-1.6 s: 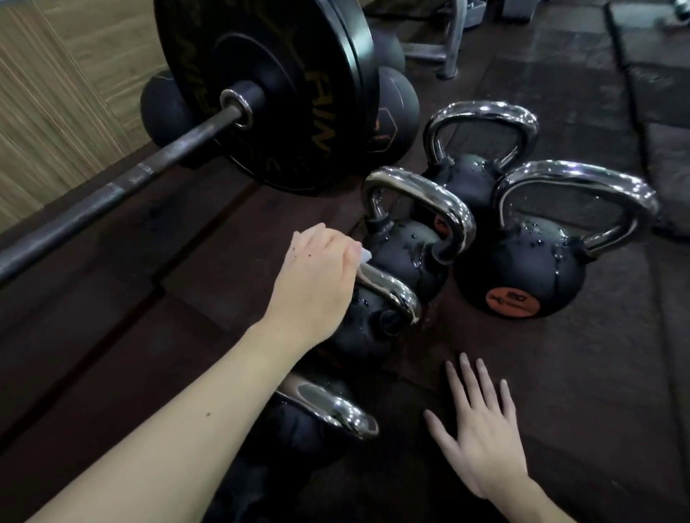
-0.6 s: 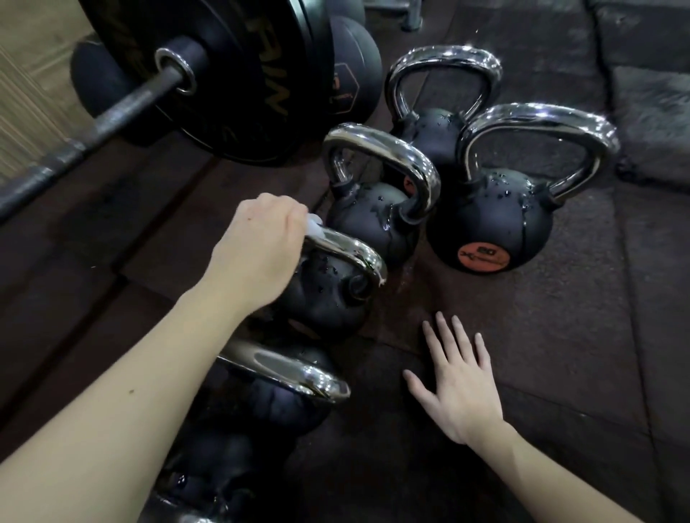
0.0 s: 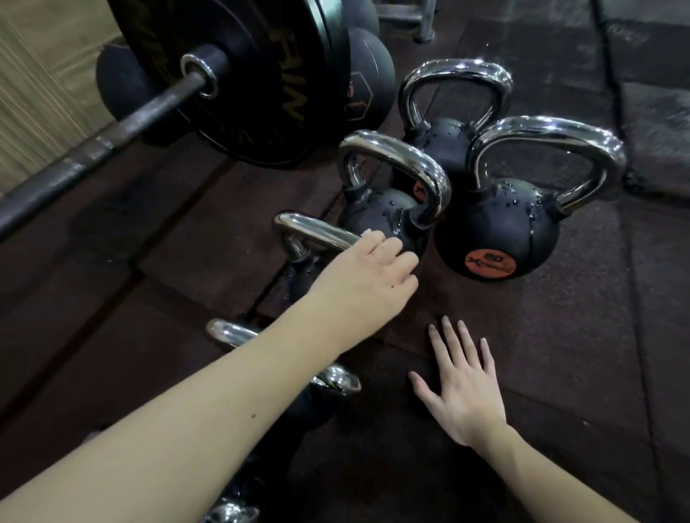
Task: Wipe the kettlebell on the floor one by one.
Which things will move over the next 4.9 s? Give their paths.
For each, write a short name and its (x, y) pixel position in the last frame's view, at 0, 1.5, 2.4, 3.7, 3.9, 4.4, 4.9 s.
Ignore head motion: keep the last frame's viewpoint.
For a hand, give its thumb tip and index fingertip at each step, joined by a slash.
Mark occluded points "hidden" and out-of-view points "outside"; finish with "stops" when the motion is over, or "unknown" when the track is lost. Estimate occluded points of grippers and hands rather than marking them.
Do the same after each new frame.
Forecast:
white wet wipe: hidden (310, 141) (434, 174) (379, 133) (366, 130) (468, 185) (496, 91)
left hand: (391, 275)/(386, 281) (288, 118)/(308, 155) (431, 153)/(417, 168) (364, 122)/(380, 140) (353, 124)/(372, 132) (469, 169)/(452, 188) (490, 82)/(505, 98)
right hand: (414, 370)/(435, 325) (374, 236)/(405, 209) (373, 238)/(409, 203) (378, 236)/(408, 207) (383, 240)/(409, 210) (460, 285)/(457, 272) (548, 238)/(573, 189)

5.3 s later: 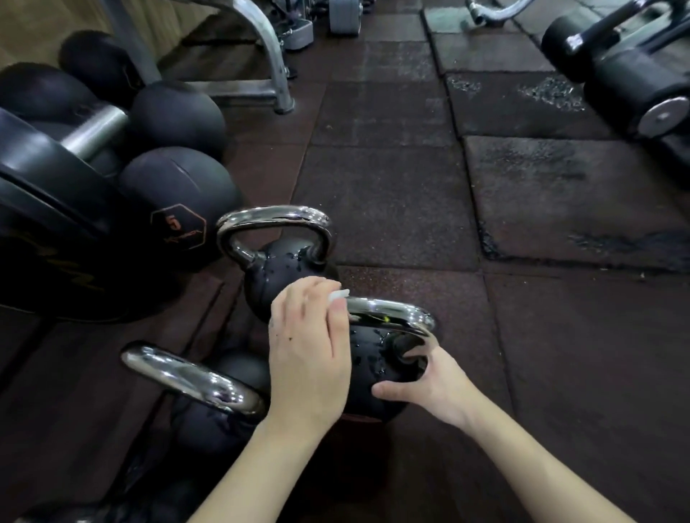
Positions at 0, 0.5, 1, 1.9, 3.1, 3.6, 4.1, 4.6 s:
white wet wipe: (339, 295) (338, 301) (338, 306) hidden (207, 209) (306, 207) (313, 207) (238, 208)
right hand: (373, 394)/(390, 343) (419, 366)/(395, 332) (373, 394)/(387, 338) (405, 351)/(407, 321) (305, 293)/(298, 246) (311, 281)/(309, 262) (311, 286)/(308, 271) (301, 293)/(303, 247)

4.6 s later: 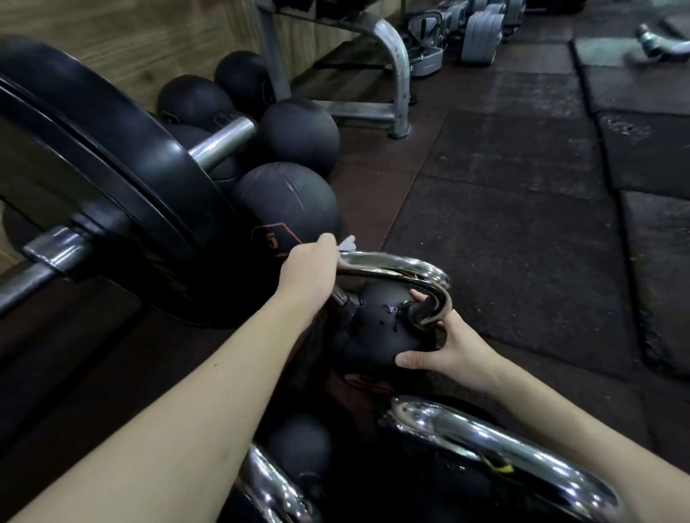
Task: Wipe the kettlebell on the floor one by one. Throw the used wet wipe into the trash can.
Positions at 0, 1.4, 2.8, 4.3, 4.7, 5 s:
white wet wipe: (346, 246) (357, 253) (375, 249) hidden hidden hidden
left hand: (328, 244)/(353, 262) (345, 245)/(363, 244) (348, 266)/(362, 265) unknown
right hand: (396, 364)/(406, 303) (398, 361)/(409, 299) (412, 366)/(410, 294) unknown

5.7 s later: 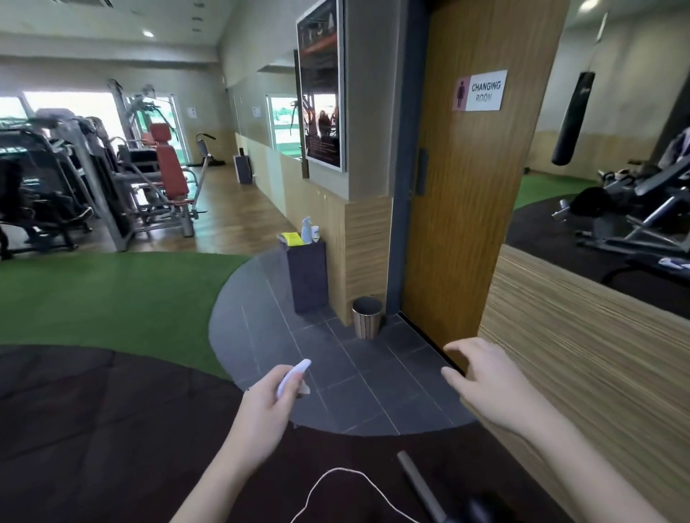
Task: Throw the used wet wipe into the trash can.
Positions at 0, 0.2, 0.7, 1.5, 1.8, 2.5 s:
white wet wipe: (294, 377) (300, 330) (318, 255) (350, 230) (355, 234) (368, 251)
left hand: (304, 369)/(304, 394) (310, 323)/(307, 336) (315, 260)/(319, 263) (347, 231)/(347, 230) (352, 234)/(352, 233) (361, 250)/(360, 251)
right hand: (444, 365)/(444, 346) (412, 323)/(415, 309) (368, 263)/(374, 258) (375, 224)/(378, 224) (377, 223)/(381, 223) (378, 230)/(382, 233)

